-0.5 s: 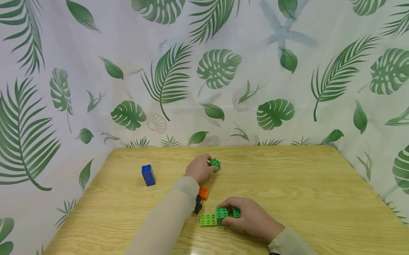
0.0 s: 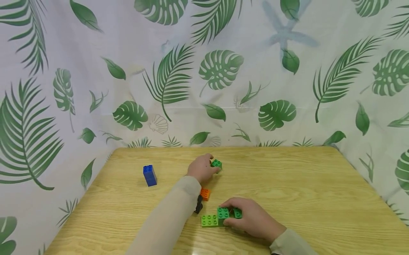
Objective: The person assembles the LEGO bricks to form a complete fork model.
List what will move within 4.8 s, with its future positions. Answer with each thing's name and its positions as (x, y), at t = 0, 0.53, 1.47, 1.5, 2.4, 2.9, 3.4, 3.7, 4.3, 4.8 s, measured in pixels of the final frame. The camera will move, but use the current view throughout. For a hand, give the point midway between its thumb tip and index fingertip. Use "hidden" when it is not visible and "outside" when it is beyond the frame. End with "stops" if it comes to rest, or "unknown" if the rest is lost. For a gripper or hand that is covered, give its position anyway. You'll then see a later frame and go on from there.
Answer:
green LEGO brick: (217, 166) (213, 167) (210, 178) (210, 179) (205, 214) stops
left hand: (222, 160) (219, 160) (218, 171) (217, 172) (214, 205) stops

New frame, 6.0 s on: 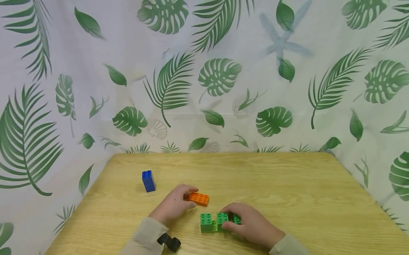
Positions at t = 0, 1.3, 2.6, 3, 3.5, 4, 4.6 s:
green LEGO brick: (206, 222) (207, 216) (203, 210) (200, 210) stops
lime LEGO plate with two green bricks: (222, 223) (224, 219) (220, 214) (216, 214) stops
orange LEGO brick: (199, 199) (214, 213) (213, 225) stops
left hand: (204, 190) (211, 206) (215, 199) (213, 204) (212, 208) (213, 208) (220, 203)
right hand: (225, 210) (227, 207) (223, 203) stops

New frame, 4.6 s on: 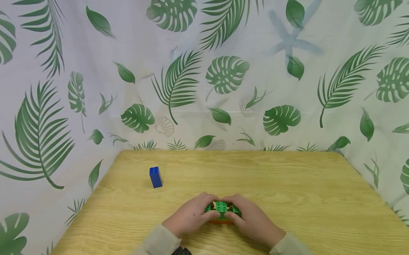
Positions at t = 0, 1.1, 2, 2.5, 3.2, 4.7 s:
left hand: (226, 200) (223, 206) (223, 205) (221, 202) (194, 181) (165, 169)

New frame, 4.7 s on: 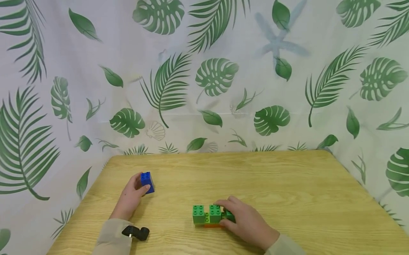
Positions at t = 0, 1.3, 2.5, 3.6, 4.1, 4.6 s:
green LEGO brick: (199, 214) (198, 214) (200, 203) stops
lime LEGO plate with two green bricks: (215, 215) (215, 215) (218, 207) stops
orange LEGO brick: (214, 226) (214, 225) (216, 218) stops
tall blue LEGO block: (147, 182) (165, 190) (201, 219) (217, 224) stops
left hand: (157, 173) (174, 183) (210, 200) (223, 207) (223, 207) (209, 189)
right hand: (221, 206) (221, 205) (223, 198) (227, 194) stops

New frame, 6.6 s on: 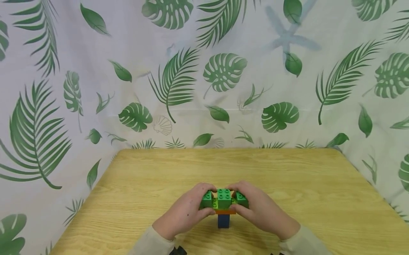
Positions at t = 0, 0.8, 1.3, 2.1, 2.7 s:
green LEGO brick: (206, 199) (207, 199) (205, 197) (209, 175) (210, 175)
lime LEGO plate with two green bricks: (224, 201) (224, 201) (223, 200) (225, 179) (224, 178)
orange LEGO brick: (224, 212) (224, 212) (223, 211) (225, 189) (224, 186)
tall blue LEGO block: (224, 220) (224, 221) (223, 220) (224, 207) (223, 202)
left hand: (222, 194) (222, 194) (221, 189) (218, 171) (216, 171)
right hand: (231, 192) (232, 193) (233, 187) (239, 172) (240, 174)

